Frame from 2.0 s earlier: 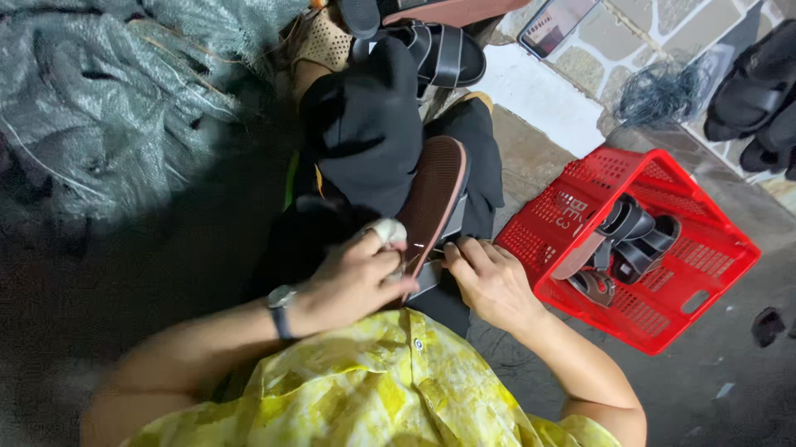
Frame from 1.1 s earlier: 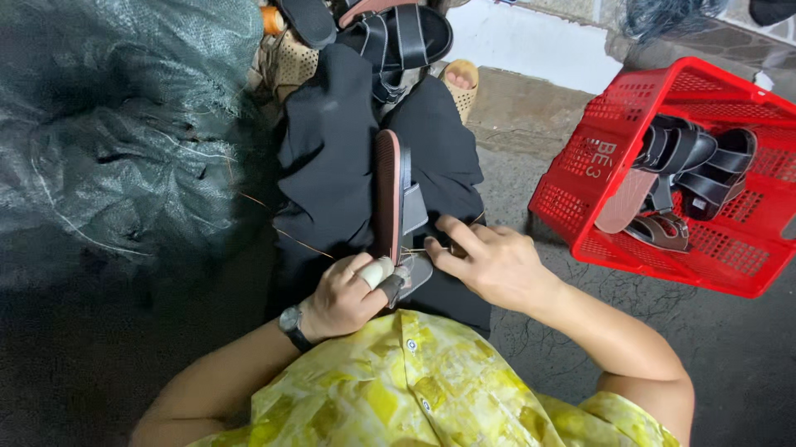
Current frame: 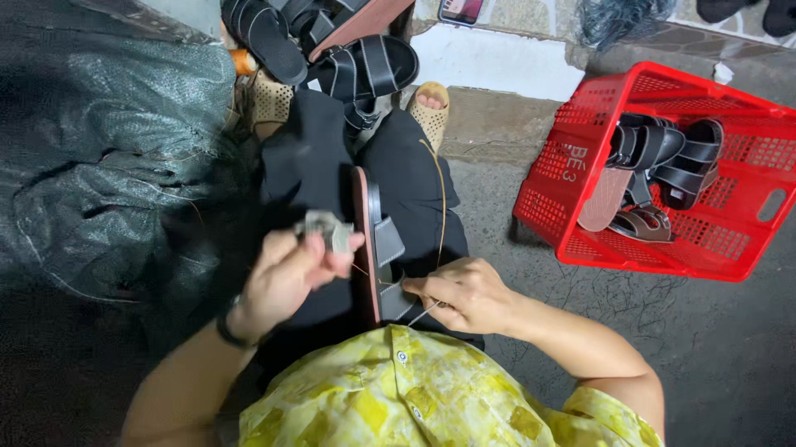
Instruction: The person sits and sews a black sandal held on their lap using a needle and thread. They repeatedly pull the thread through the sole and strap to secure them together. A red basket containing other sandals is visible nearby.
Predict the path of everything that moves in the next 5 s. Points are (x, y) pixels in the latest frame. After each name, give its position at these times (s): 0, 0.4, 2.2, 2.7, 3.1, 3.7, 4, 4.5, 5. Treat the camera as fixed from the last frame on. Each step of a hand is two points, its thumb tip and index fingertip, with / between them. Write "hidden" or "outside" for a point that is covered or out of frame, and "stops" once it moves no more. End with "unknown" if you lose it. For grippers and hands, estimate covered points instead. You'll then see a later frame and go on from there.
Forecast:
wooden-handled stitching awl: (429, 307) (412, 263) hidden (426, 297) (414, 257) (394, 256) (398, 263) (432, 279) hidden
tan sewing thread: (404, 283) (336, 253) (396, 268) (389, 274) (343, 244) (272, 232) (209, 265) (293, 275) (401, 257)
left hand: (318, 226)/(339, 263) (280, 202)/(279, 168) (383, 311)/(344, 310) (335, 213)/(340, 260) (298, 203)/(279, 160) (383, 273)/(355, 229) (361, 291)/(360, 289) (386, 286)/(375, 300) (386, 307)/(350, 290)
right hand: (423, 291)/(405, 290) (416, 275)/(404, 260) (611, 194)/(605, 190) (418, 279)/(399, 274) (414, 272)/(404, 258) (398, 263)/(399, 245) (396, 274)/(394, 256) (435, 290)/(408, 276) (594, 193)/(592, 174)

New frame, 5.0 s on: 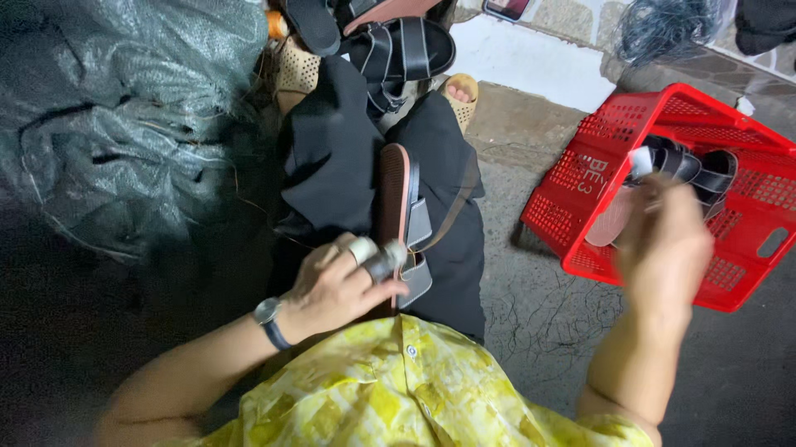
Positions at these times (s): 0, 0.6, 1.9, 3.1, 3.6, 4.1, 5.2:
wooden-handled stitching awl: hidden hidden (421, 251) (469, 274) (468, 285) (659, 277) (445, 245)
tan sewing thread: (429, 243) (386, 195) hidden (423, 258) (432, 277) (421, 256) (336, 204)
left hand: (408, 292)/(374, 270) (351, 79)/(353, 126) (396, 272)/(394, 275) (431, 280)/(409, 270) (419, 293)/(413, 289) (401, 275)/(360, 253) (403, 257)/(390, 194)
right hand: (634, 204)/(636, 184) (435, 252)/(435, 254) (418, 257)/(418, 237) (445, 267)/(435, 263) (438, 281)/(432, 268) (639, 277)/(695, 255) (446, 252)/(417, 235)

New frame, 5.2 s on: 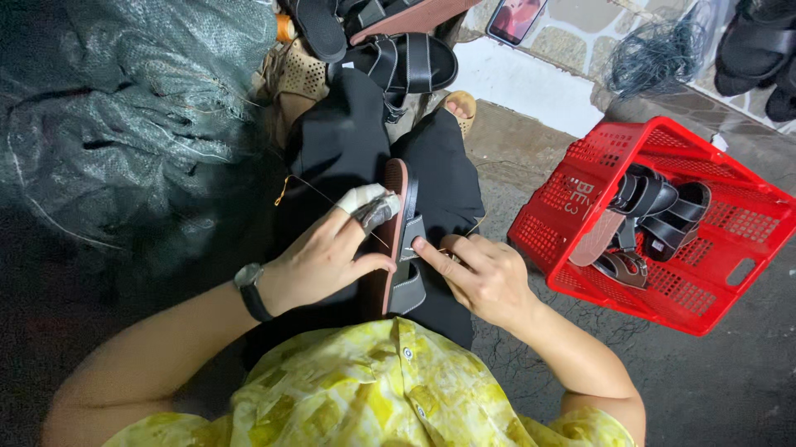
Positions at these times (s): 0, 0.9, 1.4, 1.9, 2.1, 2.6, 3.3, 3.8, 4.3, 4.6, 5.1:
wooden-handled stitching awl: (445, 256) (432, 252) (440, 245) (430, 248) (455, 255) (457, 278) (535, 246) (451, 268) (453, 247) (458, 243) (439, 241)
tan sewing thread: (342, 209) (294, 203) (310, 198) (299, 213) (299, 215) (424, 255) (422, 250) (399, 189) (335, 200) (336, 198) (312, 192)
left hand: (404, 265)/(396, 202) (413, 263)/(399, 227) (420, 257)/(408, 214) (402, 253)/(403, 226) (410, 256)/(403, 241) (404, 292)/(383, 293) (395, 271)/(360, 256) (384, 71)/(399, 114) (409, 259)/(399, 202) (412, 260)/(406, 205) (418, 250)/(395, 231)
right hand: (446, 263)/(419, 244) (439, 258)/(432, 239) (459, 251)/(434, 231) (431, 258)/(427, 239) (460, 261)/(438, 243) (472, 283)/(458, 271) (546, 232)/(550, 213) (437, 253)/(428, 244) (453, 256)/(422, 237) (457, 252)/(426, 235) (440, 249)/(444, 232)

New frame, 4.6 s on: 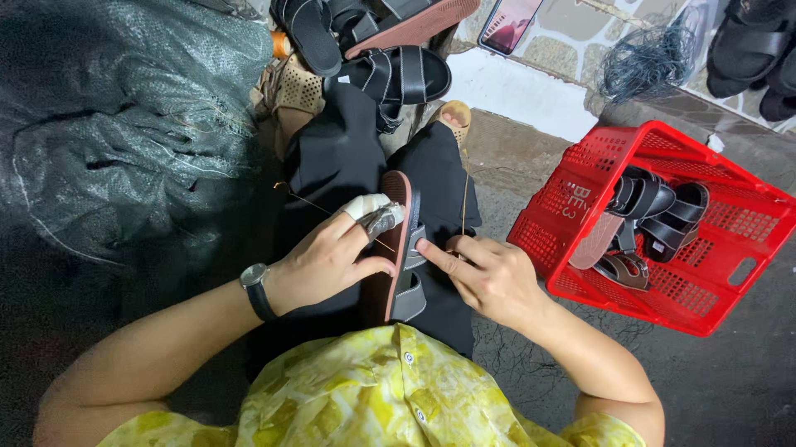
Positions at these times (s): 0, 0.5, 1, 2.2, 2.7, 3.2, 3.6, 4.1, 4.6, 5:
wooden-handled stitching awl: (453, 255) (436, 252) (451, 260) (458, 283) (458, 241) (455, 247) (433, 238) (434, 239) (434, 238) (432, 247)
tan sewing thread: (332, 214) (309, 208) (307, 244) (433, 256) (372, 212) (339, 204) (306, 196) (296, 218) (303, 219) (279, 223)
left hand: (408, 272)/(401, 219) (414, 262)/(391, 244) (411, 270)/(399, 252) (386, 234)/(395, 255) (352, 141)/(332, 100) (399, 258)/(395, 203) (410, 263)/(395, 237) (407, 243)/(393, 229) (419, 252)/(395, 228) (402, 272)/(403, 281)
right hand: (453, 264)/(421, 247) (437, 259)/(440, 243) (454, 271)/(432, 249) (450, 267)/(434, 264) (455, 254)/(426, 232) (452, 257)/(420, 235) (437, 250)/(434, 231) (440, 250)/(430, 228) (442, 242)/(431, 223) (433, 257)/(432, 234)

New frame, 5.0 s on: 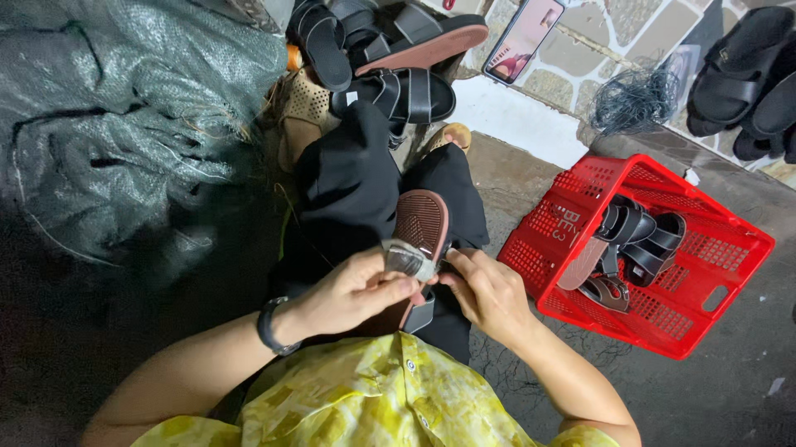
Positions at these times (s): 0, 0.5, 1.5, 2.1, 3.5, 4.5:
black sandal with brown sole: (414, 261) (420, 262) (429, 267) (422, 260) (409, 261) (416, 259)
wooden-handled stitching awl: (444, 264) (524, 287) (494, 298) (475, 253) (464, 254) (472, 272)
tan sewing thread: (305, 236) (466, 267) (443, 248) (375, 174) (351, 201) (333, 214)
left hand: (420, 288)/(421, 296) (436, 281)/(429, 275) (444, 213)/(453, 235) (415, 269)/(416, 208) (425, 279)/(410, 237) (430, 259)/(421, 248)
right hand: (445, 274)/(446, 252) (517, 301)/(488, 273) (472, 280)/(458, 272) (473, 264)/(444, 244) (471, 264)/(444, 245) (483, 271)/(460, 249)

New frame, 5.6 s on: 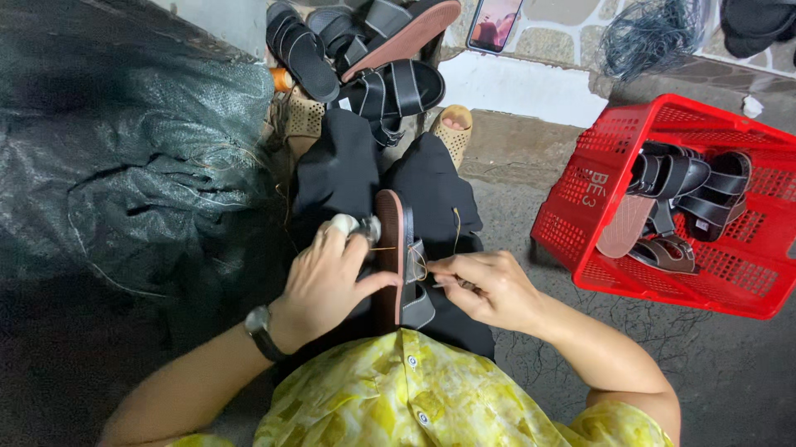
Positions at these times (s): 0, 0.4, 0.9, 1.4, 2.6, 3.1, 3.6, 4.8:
black sandal with brown sole: (400, 261) (399, 244) (395, 260) (394, 257) (404, 269) (400, 260) (401, 246) (395, 260)
wooden-handled stitching awl: (464, 284) (448, 245) (442, 239) (429, 237) (479, 265) (486, 237) (450, 244) (428, 237)
tan sewing thread: (414, 258) (377, 189) (362, 242) (289, 234) (440, 267) (420, 244) (369, 183) (289, 227)
left hand: (400, 275)/(356, 267) (363, 98)/(378, 146) (380, 253)/(369, 198) (396, 276)/(384, 264) (424, 293)/(404, 290) (391, 263)/(355, 247) (319, 68)/(341, 115) (397, 239)/(394, 216)
right hand: (439, 271)/(427, 270) (429, 245)/(420, 249) (435, 247)/(408, 235) (431, 245)/(428, 229) (442, 272)/(431, 256) (482, 239)/(484, 198) (430, 235)/(406, 238) (436, 246)/(423, 227)

